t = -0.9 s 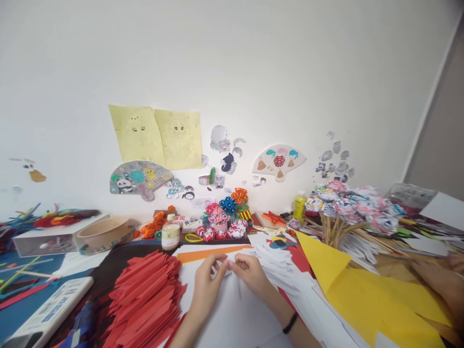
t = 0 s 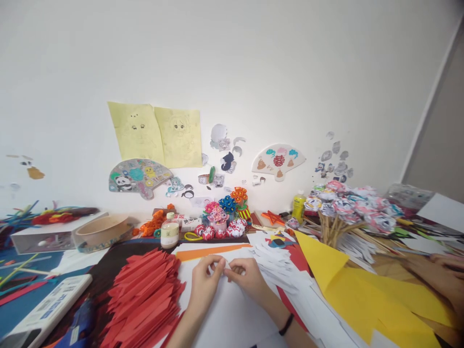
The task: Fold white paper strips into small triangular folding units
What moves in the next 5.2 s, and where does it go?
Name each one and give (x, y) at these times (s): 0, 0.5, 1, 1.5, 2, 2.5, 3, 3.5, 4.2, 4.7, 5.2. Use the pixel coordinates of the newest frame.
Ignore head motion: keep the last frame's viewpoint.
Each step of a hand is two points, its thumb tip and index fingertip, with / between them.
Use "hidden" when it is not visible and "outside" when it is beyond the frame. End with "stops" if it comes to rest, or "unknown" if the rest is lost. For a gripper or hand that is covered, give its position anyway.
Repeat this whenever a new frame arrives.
left hand: (224, 260)/(225, 264) (223, 261)/(225, 268) (210, 252)/(211, 258) (207, 249)/(210, 257) (210, 251)/(209, 255) (211, 254)/(211, 257) (210, 251)/(211, 255) (212, 253)/(211, 254) (211, 252)/(210, 254) (222, 272)/(224, 268) (216, 272)/(220, 277)
right hand: (223, 269)/(226, 279) (223, 272)/(227, 284) (225, 271)/(223, 281) (228, 267)/(226, 277) (228, 266)/(226, 274) (226, 269)/(224, 278) (228, 266)/(226, 275) (227, 267)/(225, 276) (232, 260)/(231, 264) (279, 250)/(272, 246) (277, 253)/(274, 256)

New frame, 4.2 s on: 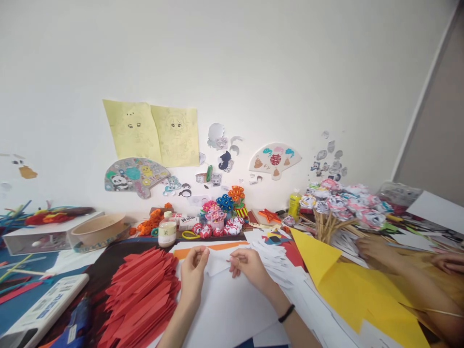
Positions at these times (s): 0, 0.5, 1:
left hand: (209, 249)/(208, 251) (220, 268)/(221, 264) (214, 269)/(217, 273)
right hand: (229, 256)/(228, 261) (275, 246)/(268, 242) (273, 249)/(270, 252)

